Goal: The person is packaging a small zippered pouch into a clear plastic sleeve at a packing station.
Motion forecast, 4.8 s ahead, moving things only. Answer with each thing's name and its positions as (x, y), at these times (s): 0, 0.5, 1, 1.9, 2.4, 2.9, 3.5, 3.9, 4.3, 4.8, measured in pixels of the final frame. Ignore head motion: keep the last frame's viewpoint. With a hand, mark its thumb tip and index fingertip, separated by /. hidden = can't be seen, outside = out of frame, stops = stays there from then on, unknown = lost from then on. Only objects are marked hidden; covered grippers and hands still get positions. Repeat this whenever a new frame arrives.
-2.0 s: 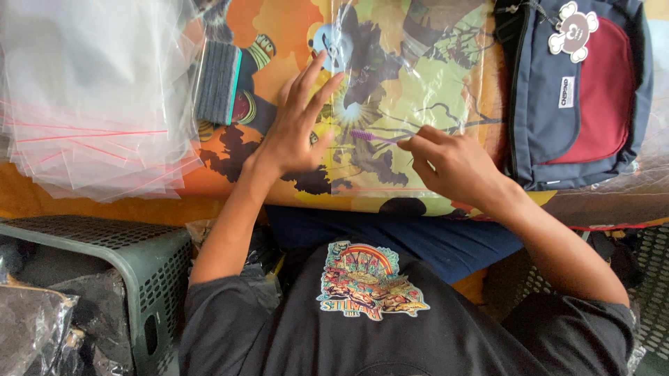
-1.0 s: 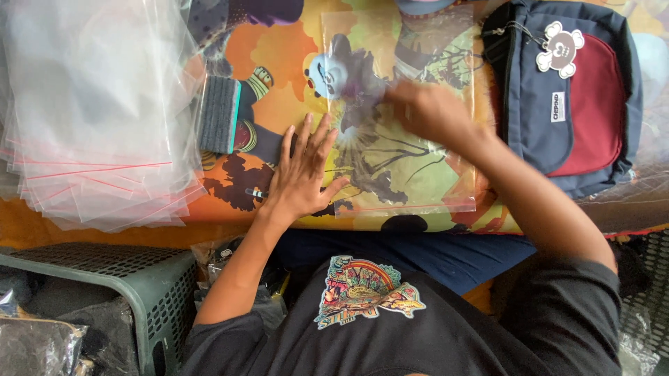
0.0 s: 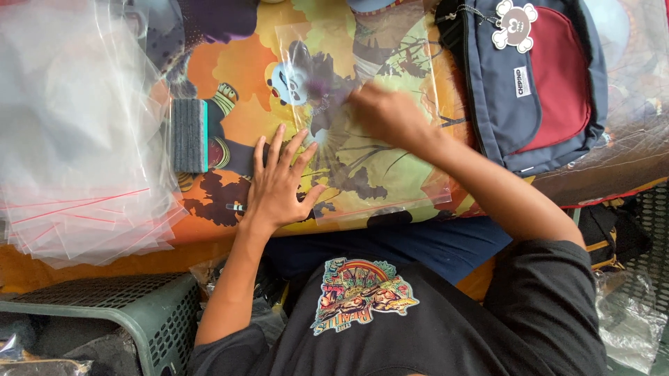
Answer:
purple toothbrush: (337, 92) (370, 58) (406, 74) (380, 166) (428, 168) (453, 190) (412, 216) (395, 203) (362, 213) (349, 200)
clear plastic zip sleeve: (364, 111) (362, 113) (362, 113) (361, 116) (360, 125) (368, 121) stops
left hand: (325, 185)/(317, 145) (325, 187)/(317, 146) (325, 187)/(318, 147) (326, 185)/(317, 147) (326, 190)/(318, 149) (327, 190)/(321, 149) (329, 189)/(321, 148) (328, 187)/(320, 144) (327, 188)/(319, 147) (313, 172)/(318, 146)
right hand: (357, 101)/(344, 96) (405, 74)/(387, 65) (424, 101)/(418, 97) (412, 181)/(401, 177) (427, 196)/(421, 195) (458, 217)/(453, 207) (422, 241)/(415, 232) (410, 227)/(403, 220) (382, 236)/(374, 228) (376, 221)/(363, 209)

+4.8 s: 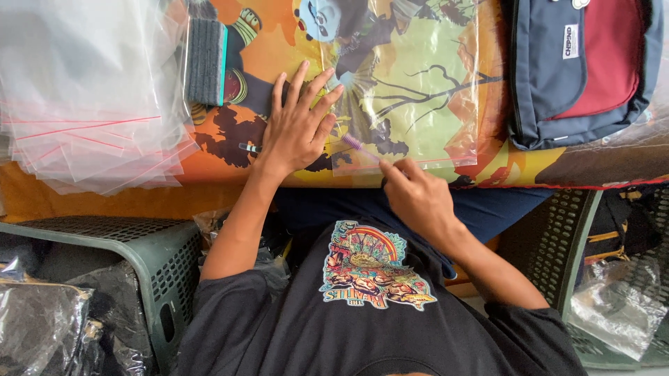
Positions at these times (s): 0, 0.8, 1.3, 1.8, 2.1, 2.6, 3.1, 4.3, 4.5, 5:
purple toothbrush: (368, 153) (356, 95) outside outside outside outside (477, 53) (439, 164) (381, 172) (366, 137)
clear plastic zip sleeve: (402, 67) (398, 56) (401, 50) (401, 53) (400, 53) (396, 55) (393, 60) (404, 63) stops
left hand: (335, 114)/(343, 88) (345, 141)/(342, 72) (345, 143)/(337, 70) (345, 143)/(346, 82) (346, 142)/(347, 83) (345, 144)/(346, 88) (347, 144)/(347, 86) (350, 145)/(348, 87) (346, 146)/(345, 84) (333, 122)/(345, 86)
right hand: (393, 177)/(382, 162) (389, 104)/(375, 98) (380, 1)/outside (423, 11)/outside (463, 8)/outside (475, 27)/outside (476, 96)/(483, 62) (446, 191)/(442, 179) (406, 200)/(393, 183) (392, 154)/(383, 150)

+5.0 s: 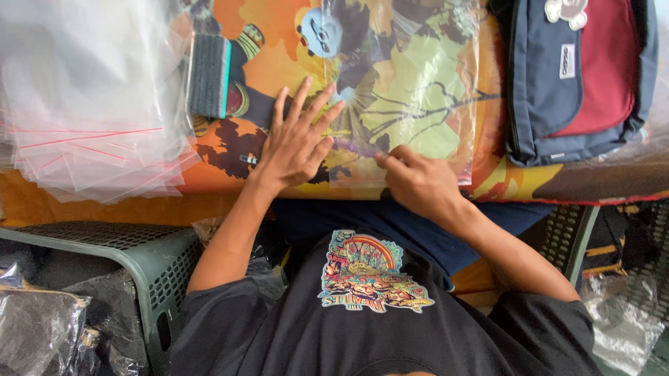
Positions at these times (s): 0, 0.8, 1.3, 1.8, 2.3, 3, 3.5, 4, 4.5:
purple toothbrush: (365, 153) outside (501, 51) (551, 59) (482, 82) (356, 140) (356, 184) (357, 107) (350, 46)
clear plastic zip sleeve: (401, 84) (402, 78) (390, 113) (420, 100) (403, 88) (400, 81) (398, 78) (396, 72) (398, 62)
left hand: (332, 138)/(344, 103) (340, 159)/(352, 111) (344, 120)/(355, 123) (318, 45)/(324, 60) (351, 125)/(357, 89) (325, 104)/(337, 83) (324, 103)/(337, 79) (346, 151)/(330, 86) (349, 151)/(333, 85)
right hand: (390, 170)/(381, 166) outside (483, 72)/(516, 87) (486, 93)/(514, 112) (463, 119)/(479, 113) (389, 152)/(369, 143) (392, 191)/(369, 183) (384, 115)/(375, 113) (374, 69)/(360, 52)

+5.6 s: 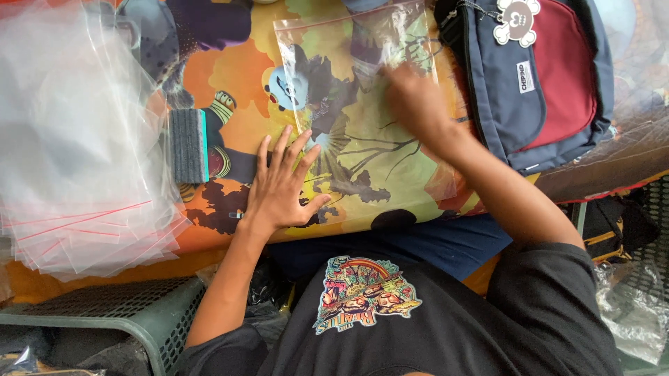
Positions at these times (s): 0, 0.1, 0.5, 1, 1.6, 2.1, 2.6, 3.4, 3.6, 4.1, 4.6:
purple toothbrush: (374, 67) (415, 25) (431, 24) (435, 50) (379, 141) (369, 190) (453, 194) (384, 211) (353, 227) (335, 226) (325, 198)
clear plastic zip sleeve: (366, 111) (366, 109) (366, 111) (365, 111) (368, 115) (369, 116) (368, 120) (370, 130) (372, 126) (368, 131) (365, 125)
left hand: (332, 197)/(321, 147) (332, 198)/(321, 148) (332, 199)/(322, 150) (333, 199)/(321, 150) (333, 199)/(323, 149) (334, 201)/(324, 151) (336, 200)/(325, 149) (334, 198)/(324, 150) (331, 197)/(320, 148) (318, 189)/(321, 148) (319, 193)/(320, 147)
right hand: (402, 78)/(383, 66) (431, 64)/(427, 54) (440, 65)/(441, 40) (430, 94)/(443, 66) (399, 176)/(387, 159) (390, 215)/(378, 196) (456, 223)/(454, 206) (401, 240)/(392, 225) (374, 248)/(365, 234) (363, 245)/(349, 232) (353, 212)/(338, 199)

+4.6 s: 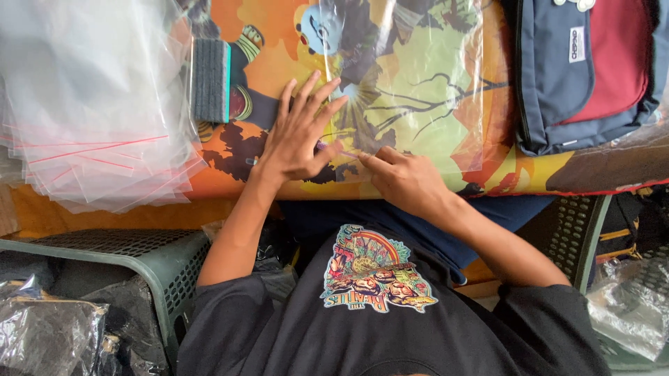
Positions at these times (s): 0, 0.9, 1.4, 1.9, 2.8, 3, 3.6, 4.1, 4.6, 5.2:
purple toothbrush: (347, 154) (438, 119) (490, 103) (474, 41) hidden hidden hidden hidden hidden hidden
clear plastic zip sleeve: (402, 75) (395, 69) (394, 74) (394, 75) (397, 77) (396, 75) (404, 96) (391, 71) (394, 68) (401, 70)
left hand: (345, 144)/(349, 96) (346, 159)/(353, 95) (353, 147)/(357, 102) (351, 145)/(352, 101) (349, 145)/(351, 105) (347, 142)/(349, 116) (313, 57)/(329, 64) (389, 181)/(386, 164) (395, 168)/(385, 166) (398, 151)/(389, 154)
right hand: (375, 172)/(360, 156) (451, 144)/(447, 138) (498, 134)/(497, 135) (480, 76)/(480, 64) outside outside (473, 151)/(462, 139) (463, 119)/(465, 118) (443, 148)/(449, 133) (427, 156)/(426, 155)

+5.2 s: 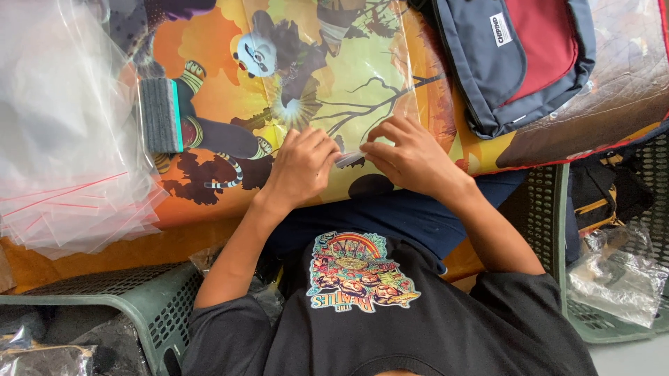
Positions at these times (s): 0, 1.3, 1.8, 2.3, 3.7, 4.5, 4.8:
clear plastic zip sleeve: (337, 77) (331, 77) (351, 73) (312, 44) (312, 44) (312, 44) (320, 86)
navy and red zippered pouch: (513, 42) (513, 42) (513, 42) (503, 76) (381, 116) (343, 125) (414, 131)
left hand: (341, 151)/(335, 156) (310, 179)/(321, 165) (330, 181)/(309, 152) (464, 110)/(440, 78) (351, 119)/(331, 95) (373, 137)/(357, 121) (355, 178)/(347, 165)
right hand: (367, 152)/(367, 151) (407, 145)/(404, 141) (445, 109)/(451, 100) (535, 103)/(601, 74) (455, 160)/(468, 109) (352, 188)/(383, 158) (446, 168)/(453, 138)

